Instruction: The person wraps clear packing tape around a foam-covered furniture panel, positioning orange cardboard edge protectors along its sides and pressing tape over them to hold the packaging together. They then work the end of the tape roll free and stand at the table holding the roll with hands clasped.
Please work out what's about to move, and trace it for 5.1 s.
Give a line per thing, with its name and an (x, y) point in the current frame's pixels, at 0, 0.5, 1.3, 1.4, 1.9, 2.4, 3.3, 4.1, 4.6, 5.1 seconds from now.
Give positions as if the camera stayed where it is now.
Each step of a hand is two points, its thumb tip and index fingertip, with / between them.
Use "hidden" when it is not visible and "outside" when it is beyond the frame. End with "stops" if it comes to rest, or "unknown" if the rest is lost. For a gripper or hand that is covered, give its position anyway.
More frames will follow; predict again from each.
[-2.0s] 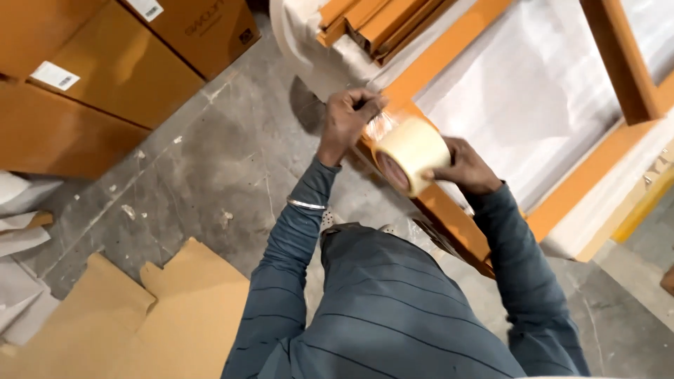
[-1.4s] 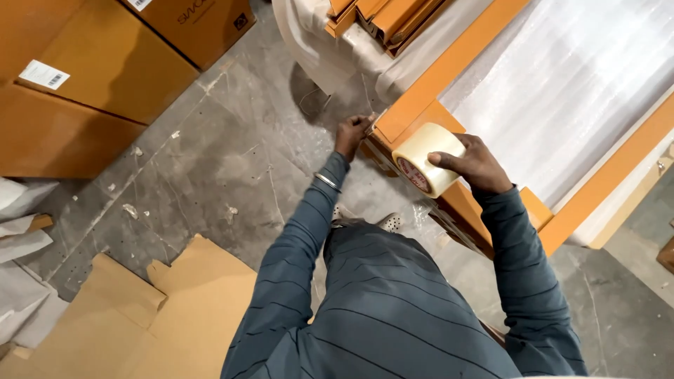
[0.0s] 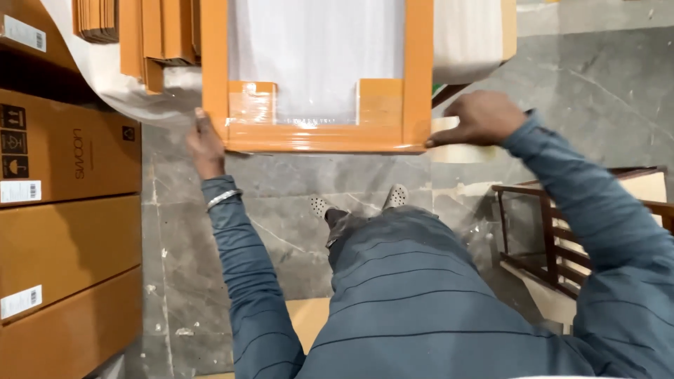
roll of clear packing tape: (461, 142) (450, 133) (444, 118) (445, 124) (439, 132) (434, 139) (438, 163) (338, 217) (257, 203) (248, 179)
left hand: (199, 111)/(216, 123) (207, 119)/(198, 128) (435, 138)/(430, 111) (433, 133)/(429, 105) (441, 108)/(433, 104) (435, 92)/(430, 89) (433, 176)/(431, 164) (314, 202)/(311, 196) (185, 110)/(190, 100) (230, 113)/(224, 90)
right hand: (433, 145)/(446, 121) (441, 130)/(442, 126) (438, 121)/(434, 103) (440, 123)/(431, 107) (428, 119)/(423, 103) (430, 114)/(431, 102) (435, 154)/(437, 144) (357, 251)/(321, 195) (267, 235)/(231, 228) (253, 216)/(218, 203)

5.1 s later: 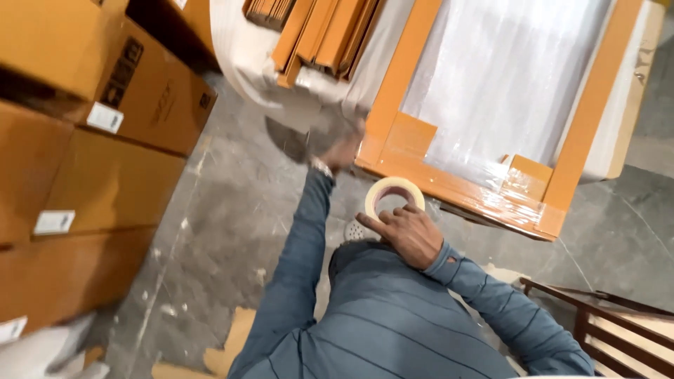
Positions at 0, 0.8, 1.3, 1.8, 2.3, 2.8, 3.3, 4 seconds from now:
roll of clear packing tape: (395, 202) (393, 197) (570, 294) (613, 240) (569, 226) (608, 223) (651, 171) (664, 225)
left hand: (357, 132)/(358, 110) (345, 141)/(360, 122) (330, 157)/(363, 137) (344, 169)/(337, 144) (521, 245)/(486, 227) (579, 259)/(575, 245) (621, 217)/(629, 187) (611, 196)/(601, 191)
right hand: (381, 238)/(358, 213) (380, 236)/(361, 213) (530, 317)/(519, 297) (573, 260)/(575, 255) (551, 257)/(545, 251) (602, 248)/(586, 247) (601, 203)/(621, 164) (630, 242)/(631, 232)

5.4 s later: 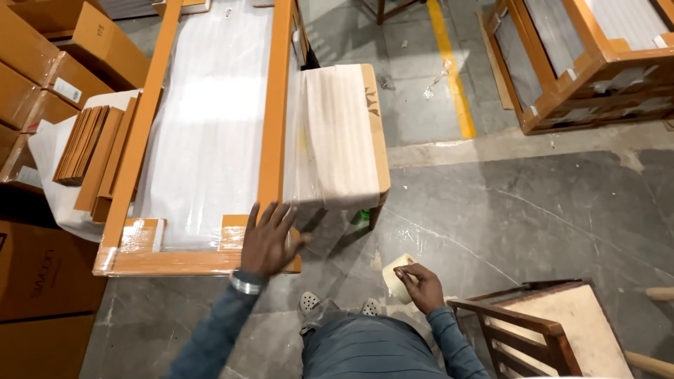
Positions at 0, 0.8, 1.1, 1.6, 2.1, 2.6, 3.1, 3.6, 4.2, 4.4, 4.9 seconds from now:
roll of clear packing tape: (400, 278) (368, 279) (366, 285) (359, 288) (337, 284) (324, 280) (331, 286) (352, 293) (349, 283) (344, 283) (346, 271)
left hand: (307, 239)/(291, 208) (284, 245)/(269, 224) (281, 241)/(268, 216) (235, 242)/(214, 219) (105, 246)/(110, 266) (88, 274)/(112, 263) (198, 262)/(193, 259) (283, 278)/(272, 263) (339, 284)/(345, 279) (344, 288)/(348, 274) (356, 287)/(360, 279)
right hand: (398, 272)/(396, 270) (365, 274)/(364, 273) (364, 281)/(362, 279) (356, 284)/(356, 283) (332, 279)/(332, 279) (318, 278)/(321, 278) (325, 284)/(325, 283) (347, 290)/(345, 289) (355, 290)/(350, 286) (352, 286)/(347, 285) (366, 257)/(356, 251)

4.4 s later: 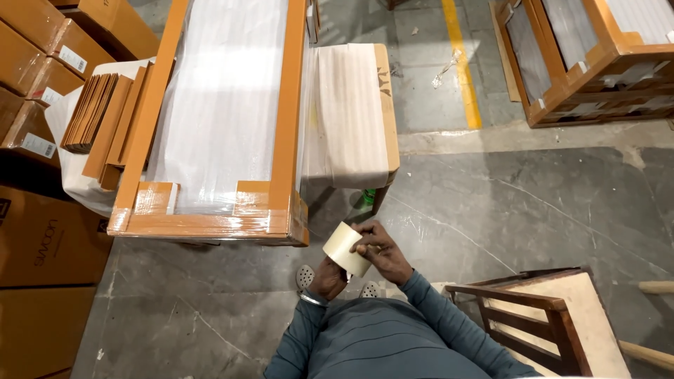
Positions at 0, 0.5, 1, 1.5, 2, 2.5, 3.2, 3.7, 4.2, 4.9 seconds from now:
roll of clear packing tape: (349, 249) (351, 238) (351, 239) (358, 236) (408, 199) (384, 204) (385, 204) (377, 205) (380, 194) (383, 172)
red-and-white printed paper strip: hidden hidden hidden hidden hidden (386, 231) (360, 226) (353, 227) (377, 224) (392, 224)
left hand: (348, 256)/(352, 243) (360, 254)/(365, 247) (362, 254)/(365, 247) (359, 257)/(361, 254) (367, 286)/(371, 284) (390, 246)/(388, 219) (347, 224)/(359, 226) (353, 227)/(359, 231) (377, 242)/(380, 248) (396, 270)/(397, 267)
right hand: (358, 249)/(353, 250) (373, 222)/(362, 218) (375, 223)/(376, 206) (379, 228)/(374, 215) (424, 201)/(415, 187) (426, 203)/(390, 189) (422, 200)/(397, 185) (405, 200)/(410, 177) (412, 186)/(388, 177) (415, 167)/(397, 161)

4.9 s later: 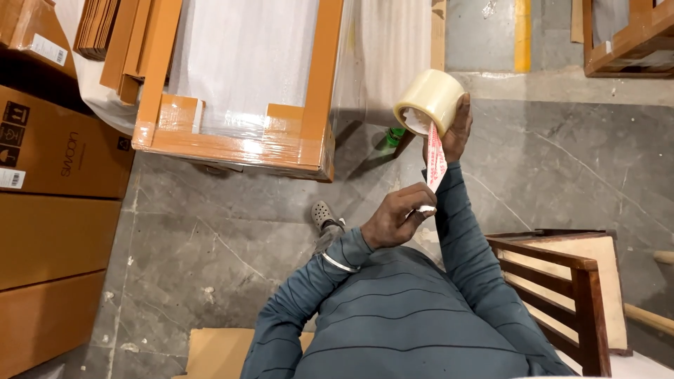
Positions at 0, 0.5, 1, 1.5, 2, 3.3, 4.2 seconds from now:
roll of clear packing tape: (430, 103) (478, 82) (425, 109) (411, 123) (437, 112) (369, 169) (381, 176)
red-and-white printed paper strip: (435, 164) (398, 189) hidden hidden hidden hidden hidden
left hand: (429, 215)/(432, 212) (383, 207)/(389, 187) (403, 128)/(391, 115) (392, 121)/(389, 122) (418, 193)/(408, 192) (366, 184)/(366, 173) (382, 210)/(384, 179)
right hand: (470, 101)/(449, 91) (526, 86)/(497, 62) (466, 120)/(446, 96) (447, 130)/(432, 113) (476, 117)/(450, 99) (399, 175)/(381, 135) (416, 190)/(387, 148)

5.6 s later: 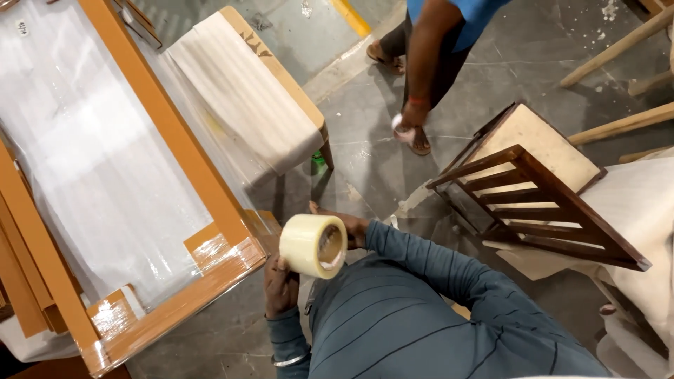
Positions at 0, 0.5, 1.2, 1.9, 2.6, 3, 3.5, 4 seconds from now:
roll of clear packing tape: (314, 245) (266, 230) (246, 270) (177, 344) (201, 357) (207, 353) (211, 349) (213, 346)
left hand: (278, 260)/(296, 246) (243, 260)/(258, 234) (273, 229)/(278, 209) (177, 249)/(165, 237) (206, 266)/(185, 251) stops
right hand: (316, 205)/(303, 230) (297, 250)/(277, 194) (280, 272)/(267, 250) (228, 259)/(218, 245) (219, 278)/(206, 267) stops

